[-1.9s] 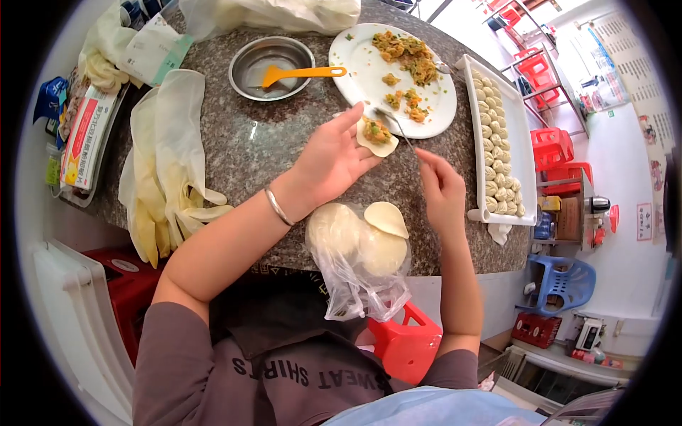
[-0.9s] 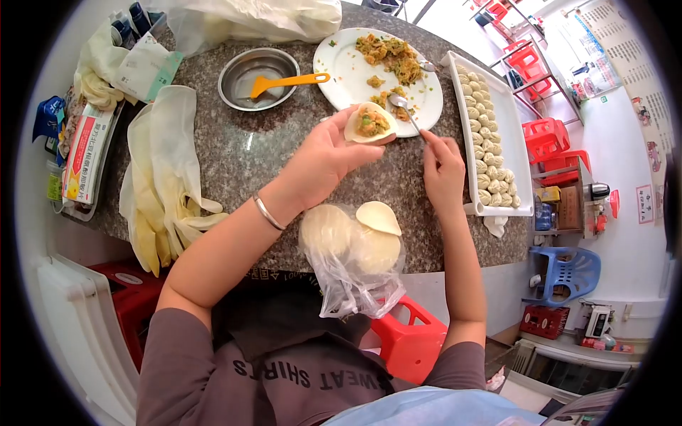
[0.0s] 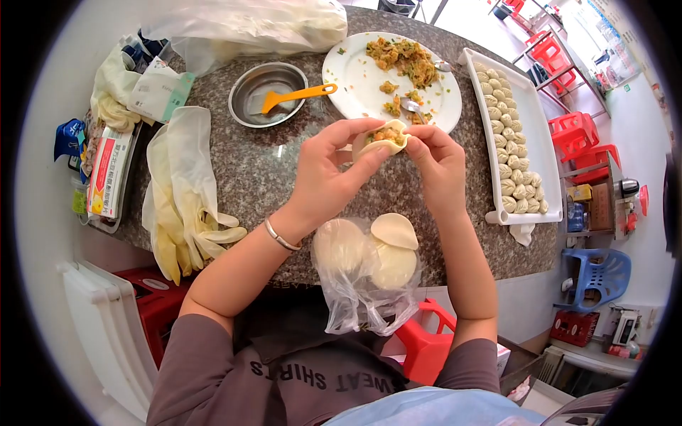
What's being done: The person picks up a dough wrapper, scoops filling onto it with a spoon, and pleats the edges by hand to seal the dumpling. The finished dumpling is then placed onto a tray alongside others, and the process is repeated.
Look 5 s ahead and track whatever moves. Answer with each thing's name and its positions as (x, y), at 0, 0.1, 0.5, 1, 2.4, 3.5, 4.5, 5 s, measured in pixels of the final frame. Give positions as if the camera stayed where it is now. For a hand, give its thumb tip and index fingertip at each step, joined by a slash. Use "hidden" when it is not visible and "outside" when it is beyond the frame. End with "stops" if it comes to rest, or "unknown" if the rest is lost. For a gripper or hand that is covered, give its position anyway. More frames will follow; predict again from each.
dumpling wrapper with filling: (384, 138) (385, 140) (387, 139) (385, 144) (388, 153) (397, 159) (397, 164) (400, 164)
left hand: (384, 150)/(380, 123) (385, 153)/(382, 124) (381, 150)/(379, 135) (376, 152)/(377, 141) (381, 151)/(379, 141) (386, 160)/(388, 152) stops
right hand: (405, 141)/(401, 135) (405, 140)/(401, 136) (404, 144)/(407, 139) (401, 148)/(404, 144) (401, 149)/(404, 147) stops

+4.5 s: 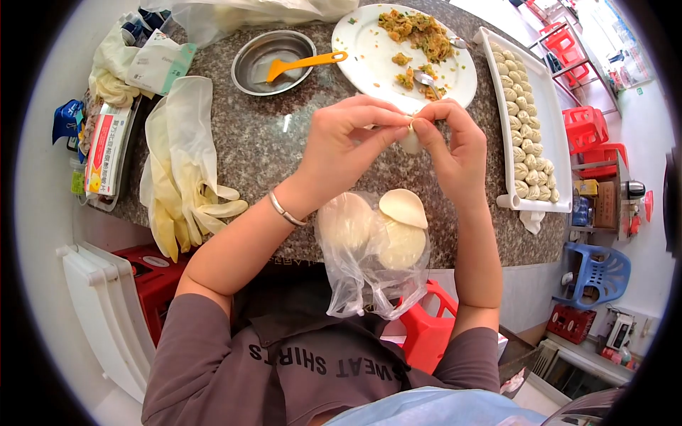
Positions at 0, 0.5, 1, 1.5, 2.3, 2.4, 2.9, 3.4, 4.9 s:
dumpling wrapper with filling: (411, 136) (414, 136) (403, 139) (399, 135) (406, 132) (406, 133) (409, 137) (565, 141) hidden
round dough wrapper: (403, 208) (403, 208) (403, 208) (403, 208) (403, 208) (403, 208) (403, 208) (407, 209) (422, 148)
left hand: (398, 132)/(407, 121) (395, 130)/(401, 120) (395, 130)/(398, 119) (392, 123)/(400, 117) (388, 112)/(410, 119) (388, 111)/(411, 122) (393, 122)/(391, 99) (414, 226)/(428, 192) (411, 150)/(416, 147)
right hand: (416, 124)/(419, 121) (423, 120)/(422, 121) (411, 124)/(413, 123) (408, 121)/(412, 123) (431, 117)/(425, 109) (430, 120)/(427, 110) (402, 166)/(410, 108) (567, 134)/(563, 126) (431, 151)/(425, 145)

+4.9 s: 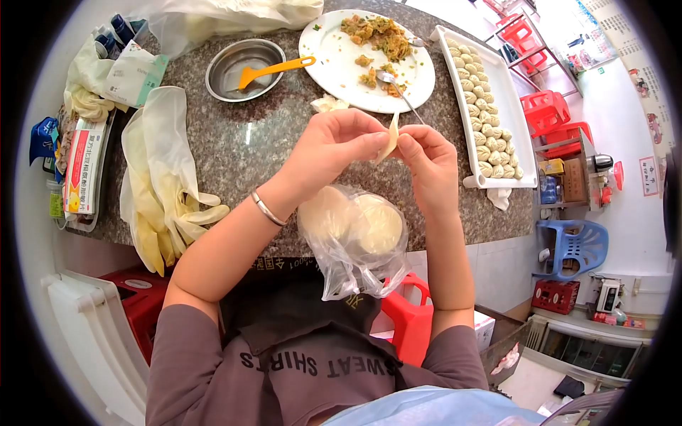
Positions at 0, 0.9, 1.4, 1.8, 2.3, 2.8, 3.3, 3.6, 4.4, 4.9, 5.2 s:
long metal spoon: (405, 99) (405, 99) (405, 99) (405, 99) (405, 99) (405, 99) (410, 101) (410, 74) (406, 70) (390, 88) (396, 114)
round dough wrapper: (389, 138) (393, 145) (393, 141) (391, 151) (389, 157) (370, 133) (367, 127) (363, 128) (366, 140) (361, 128) (363, 115)
round dough wrapper: (392, 140) (396, 147) (395, 143) (393, 154) (394, 163) (464, 193) (373, 218) stops
left hand: (382, 138)/(385, 136) (386, 146)/(389, 146) (381, 151)/(385, 144) (384, 159)/(387, 152) (380, 143)/(381, 147) (349, 110)/(363, 110) (358, 119)/(368, 109) (358, 122)/(368, 114) (355, 123)/(367, 125) (342, 105)/(364, 110) (335, 93)/(360, 95)
right hand: (399, 138)/(393, 134) (392, 155)/(395, 149) (395, 153)/(393, 147) (396, 159)/(393, 156) (410, 162)/(403, 161) (490, 201)/(482, 188) (425, 130)/(434, 108) (425, 103)/(421, 92) (427, 95)/(421, 85) (406, 111)/(398, 100) (421, 137)/(411, 125)

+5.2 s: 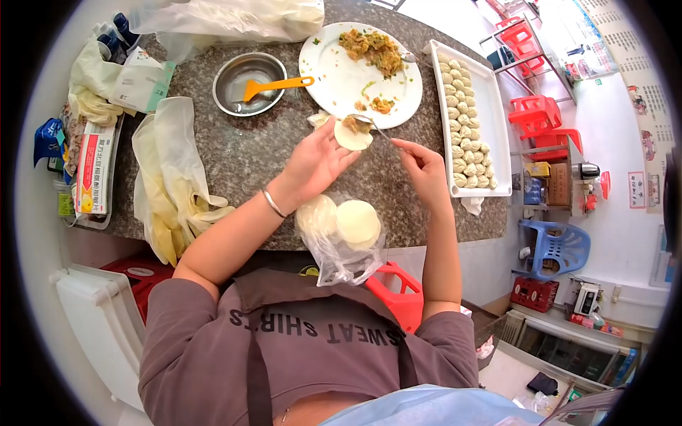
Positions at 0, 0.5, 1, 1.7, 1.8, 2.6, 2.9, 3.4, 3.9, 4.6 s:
long metal spoon: (383, 134) (388, 129) (382, 122) (390, 143) (381, 145) (389, 169) (386, 138) (394, 160) (397, 154) (384, 164)
round dough wrapper: (354, 133) (354, 134) (351, 134) (351, 136) (353, 137) (352, 152) (353, 140) (357, 146) stops
left hand: (332, 117)/(352, 117) (331, 118)/(352, 115) (331, 119)/(353, 116) (329, 116)/(352, 119) (327, 114)/(352, 118) (344, 126)/(362, 134) (337, 119)/(358, 124) (339, 120)/(363, 126) (337, 117)/(367, 129) (339, 115)/(370, 131)
right hand: (402, 155)/(395, 143) (405, 160)/(400, 146) (397, 156)/(393, 140) (405, 174)/(393, 161) (401, 172)/(393, 157) (408, 190)/(403, 175) (401, 167)/(397, 152) (409, 194)/(403, 176) stops

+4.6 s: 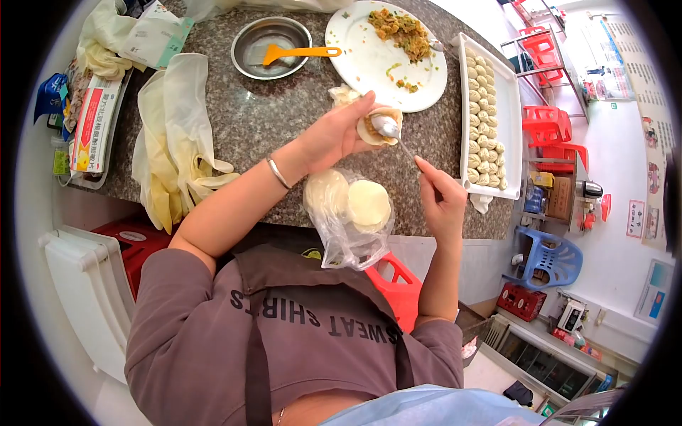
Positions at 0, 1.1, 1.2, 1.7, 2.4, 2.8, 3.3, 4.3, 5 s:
long metal spoon: (404, 147) (420, 82) stops
round dough wrapper: (379, 126) (375, 101) (370, 95) (376, 92) (380, 98) (375, 100) (382, 105) (374, 105) (381, 109)
left hand: (368, 89)/(395, 111) (379, 115)/(383, 87) (375, 108)/(376, 80) (371, 105)/(375, 90) (371, 105)/(377, 95) (367, 105)/(367, 96) (376, 114)/(378, 102) (369, 107)/(370, 93) (376, 111)/(377, 103)
right hand: (426, 176)/(423, 158) (417, 105)/(418, 94) (393, 106)/(392, 95) (391, 98)/(389, 91) (390, 101)/(389, 99) (388, 104)/(389, 100) (392, 105)/(394, 104) stops

